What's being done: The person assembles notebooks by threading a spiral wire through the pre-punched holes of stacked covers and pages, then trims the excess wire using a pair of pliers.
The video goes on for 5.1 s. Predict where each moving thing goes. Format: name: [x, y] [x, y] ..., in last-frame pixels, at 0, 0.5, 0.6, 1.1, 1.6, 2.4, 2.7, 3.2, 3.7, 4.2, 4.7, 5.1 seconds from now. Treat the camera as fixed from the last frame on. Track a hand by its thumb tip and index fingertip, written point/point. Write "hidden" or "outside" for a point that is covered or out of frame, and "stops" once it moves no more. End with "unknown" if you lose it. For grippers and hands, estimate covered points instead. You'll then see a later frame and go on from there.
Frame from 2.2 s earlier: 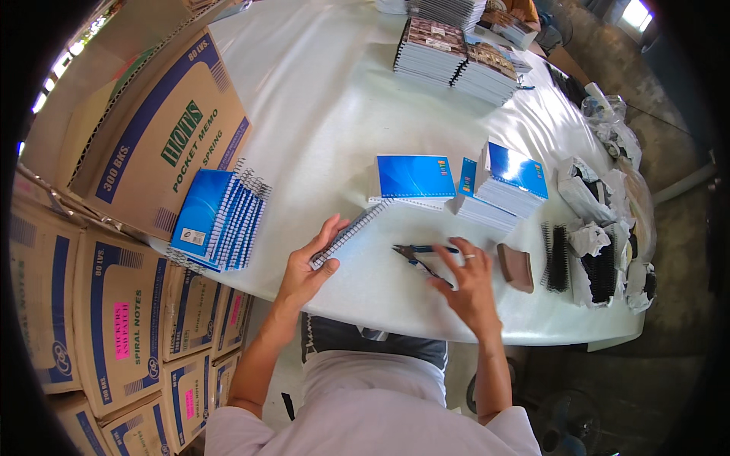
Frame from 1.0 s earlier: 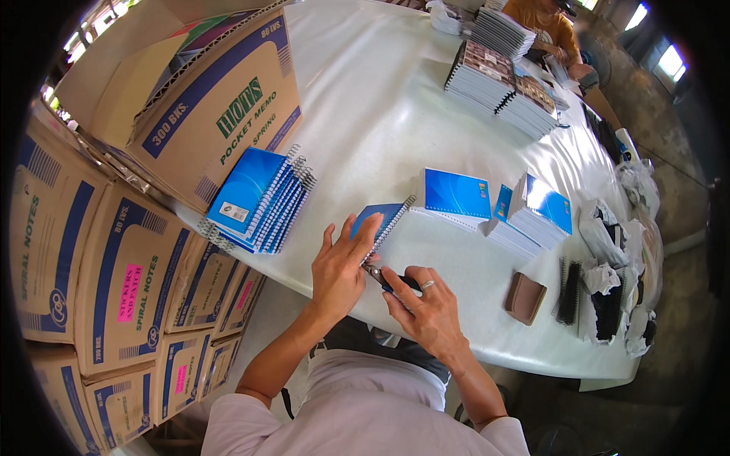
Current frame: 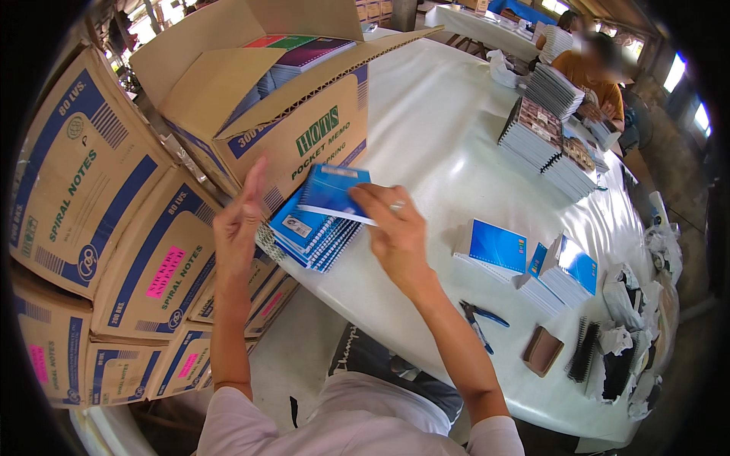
blue pocket notebook: [338, 193] [307, 206] stops
blue pocket notebook: [498, 246] [498, 246] [498, 246] [492, 242] [494, 241] [496, 242] [496, 242] [498, 241] [495, 247] [495, 304] [445, 327] [448, 330]
left hand: [279, 211]/[276, 171] [300, 258]/[304, 229] [311, 257]/[320, 229] [375, 283]/[404, 269] [385, 297]/[415, 285] [398, 305]/[427, 293] [400, 306]/[430, 295] [408, 309]/[438, 302] [458, 272]/[471, 251] [478, 317]/[501, 289] [439, 331]/[434, 268] [454, 341]/[480, 316]
right hand: [358, 226]/[350, 200] [478, 253]/[469, 241] [485, 262]/[473, 248] [480, 265]/[469, 249] [482, 264]/[470, 248] [480, 259]/[474, 243] [483, 253]/[474, 240] [486, 249]/[475, 237] [488, 239]/[479, 226] [532, 298]/[531, 286] [453, 340]/[463, 329] [518, 341]/[527, 332]

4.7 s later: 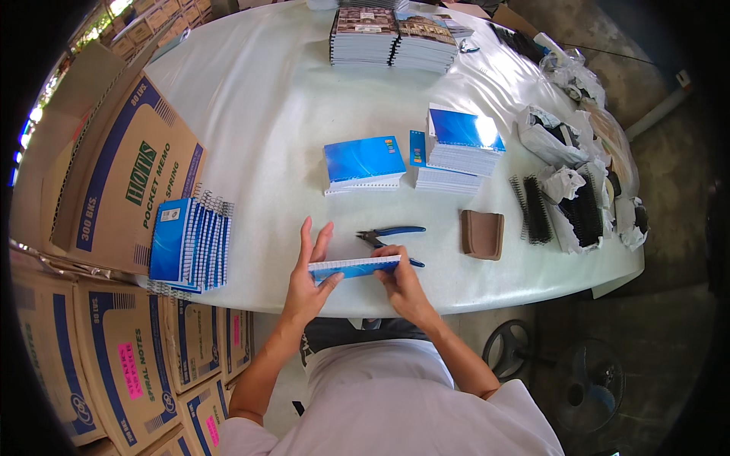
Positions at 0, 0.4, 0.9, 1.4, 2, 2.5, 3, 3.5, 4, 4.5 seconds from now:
brown leather pad: [482, 235] [482, 235] [482, 235] [482, 235] [482, 235] [482, 235] [482, 235] [439, 257] [393, 249] [375, 240]
black spiral wire coil: hidden hidden [516, 193] [521, 199] [426, 255] [426, 266] [437, 274] [417, 282] [408, 268] [404, 263]
left hand: [347, 276]/[309, 219] [374, 276]/[382, 239] [378, 275]/[381, 236] [379, 272]/[384, 232] [380, 270]/[388, 233] [386, 273]/[394, 238] [387, 285]/[397, 261] [373, 289]/[382, 237] [365, 278]/[364, 222] [359, 268]/[322, 197]
right hand: [378, 273]/[379, 259] [449, 237]/[453, 224] [515, 191]/[523, 189] [522, 192]/[524, 184] [416, 266]/[409, 252] [415, 273]/[413, 257] [411, 284]/[408, 271] [460, 274]/[439, 255] [423, 263]/[400, 252] [408, 252]/[385, 243]

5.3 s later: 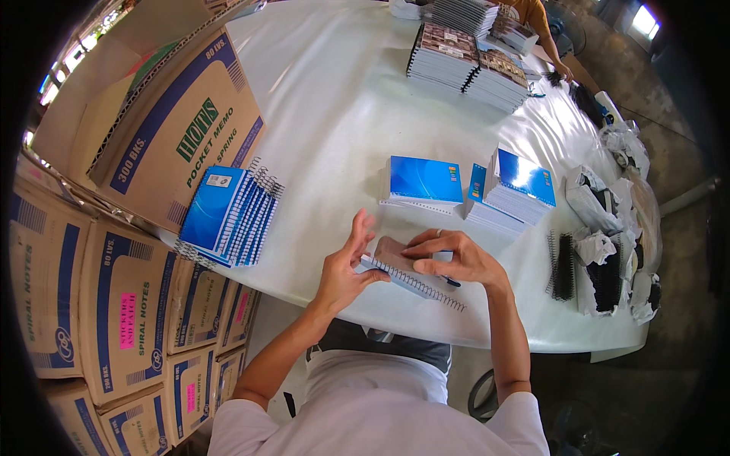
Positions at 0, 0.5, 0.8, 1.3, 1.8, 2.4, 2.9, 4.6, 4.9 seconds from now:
blue-handled pliers: [449, 280] [449, 280] [449, 280] [389, 281] [388, 274] [444, 262] stops
brown leather pad: [408, 260] [412, 251] [511, 269] [501, 279] stops
blue pocket notebook: [399, 277] [399, 279] [375, 253] [359, 236] [343, 235] [212, 207] stops
blue pocket notebook: [425, 180] [425, 180] [425, 180] [425, 180] [425, 180] [425, 180] [408, 186] [422, 187] [423, 187]
short stack of unbound blue notebooks: [423, 188] [423, 188] [423, 188] [423, 188] [423, 188] [423, 188] [404, 194] [421, 197] [421, 197]
black spiral wire coil: [413, 283] [409, 281] [381, 248] [374, 238] [361, 237] [233, 209] stops
left hand: [392, 281]/[358, 208] [385, 280]/[373, 221] [370, 266]/[371, 229] [359, 270]/[360, 228] [343, 261]/[345, 216] [305, 247]/[286, 190] [399, 167]/[402, 170] [342, 223]/[341, 182] [343, 225]/[341, 184]
right hand: [425, 272]/[411, 259] [428, 270]/[423, 251] [501, 286]/[512, 260] [394, 300]/[391, 269] [406, 283]/[397, 266] [442, 176]/[437, 161] [423, 166]/[423, 198] [410, 225]/[393, 214] [413, 224]/[394, 212]

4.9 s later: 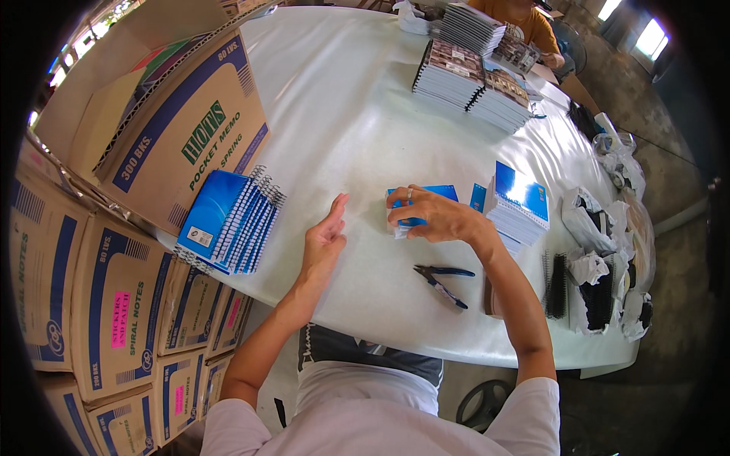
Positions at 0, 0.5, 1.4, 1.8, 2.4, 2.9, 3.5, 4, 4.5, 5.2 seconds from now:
blue pocket notebook: [423, 204] [422, 204] [422, 204] [422, 204] [423, 203] [427, 202] [428, 202] [426, 205] [402, 287] [404, 292]
left hand: [342, 238]/[343, 197] [350, 241]/[352, 201] [355, 246]/[361, 207] [355, 247]/[362, 206] [355, 248]/[362, 207] [356, 248]/[362, 208] [359, 245]/[360, 208] [401, 201]/[408, 200] [381, 285]/[382, 238] [422, 305]/[438, 271]
right hand: [411, 240]/[394, 227] [409, 238]/[394, 226] [410, 235]/[395, 227] [409, 237]/[396, 229] [409, 238]/[396, 231] [412, 234]/[403, 228] [413, 233]/[402, 224] [408, 249]/[403, 221] [414, 297]/[427, 288] [543, 263]/[550, 261]

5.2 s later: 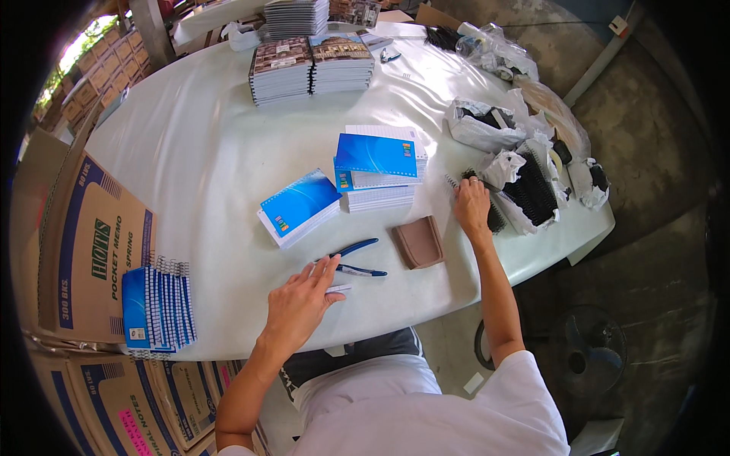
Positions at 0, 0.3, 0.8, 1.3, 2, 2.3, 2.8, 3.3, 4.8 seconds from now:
brown leather pad: [419, 243] [419, 243] [419, 243] [419, 243] [419, 243] [423, 237] [357, 266] [344, 276] [318, 272]
black spiral wire coil: [465, 192] [466, 192] [376, 265] [373, 274] [375, 286] [393, 305] [382, 296] [366, 284] [336, 284]
left hand: [340, 295]/[336, 257] [337, 290]/[335, 253] [340, 287]/[340, 253] [341, 286]/[339, 252] [346, 294]/[355, 270] [352, 315]/[363, 277] [338, 303]/[323, 236] [323, 301]/[311, 238] [308, 287]/[255, 239]
right hand: [457, 188]/[463, 183] [462, 183]/[464, 180] [367, 277]/[360, 262] [371, 280]/[363, 272] [373, 291]/[362, 272] [432, 266]/[411, 238] [373, 283]/[356, 270] [360, 280]/[341, 273] [312, 271]/[313, 267]

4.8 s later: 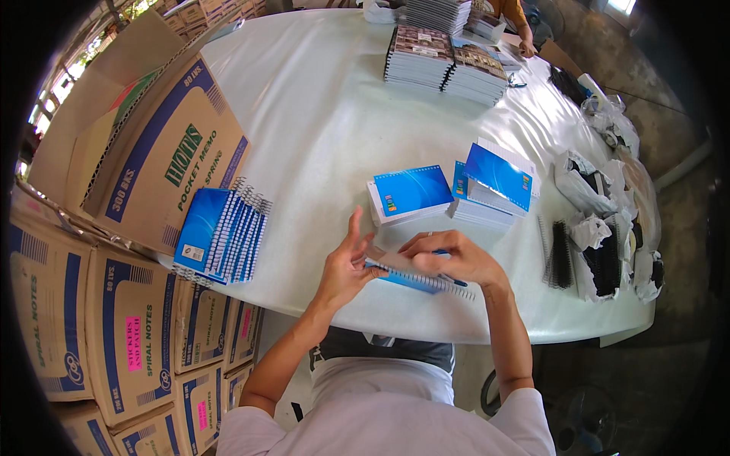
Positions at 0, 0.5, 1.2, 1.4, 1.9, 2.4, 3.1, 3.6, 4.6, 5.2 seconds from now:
blue-handled pliers: [451, 274] [451, 274] [395, 291] [378, 299] [368, 299] [371, 307] [434, 269] stops
brown leather pad: [411, 262] [431, 252] [502, 266] stops
blue pocket notebook: [403, 277] [407, 281] [365, 249] [364, 250] [358, 249] [346, 256] [208, 209] [198, 224] stops
black spiral wire coil: [421, 279] [419, 280] [368, 251] [370, 252] [364, 252] [361, 255] [201, 188] [220, 230] stops
left hand: [390, 272]/[357, 206] [391, 276]/[392, 237] [365, 279]/[351, 240] [364, 277]/[354, 244] [357, 271]/[351, 239] [338, 277]/[335, 240] [175, 251]/[173, 212] [208, 254]/[196, 227] [316, 274]/[338, 256] [352, 246]/[356, 225]
right hand: [411, 260]/[406, 256] [446, 266]/[446, 251] [400, 302]/[397, 274] [381, 312]/[375, 284] [375, 314]/[367, 286] [379, 313]/[365, 296] [245, 224]/[214, 206] [230, 247]/[218, 208] [400, 228]/[382, 217] [400, 213]/[384, 202]

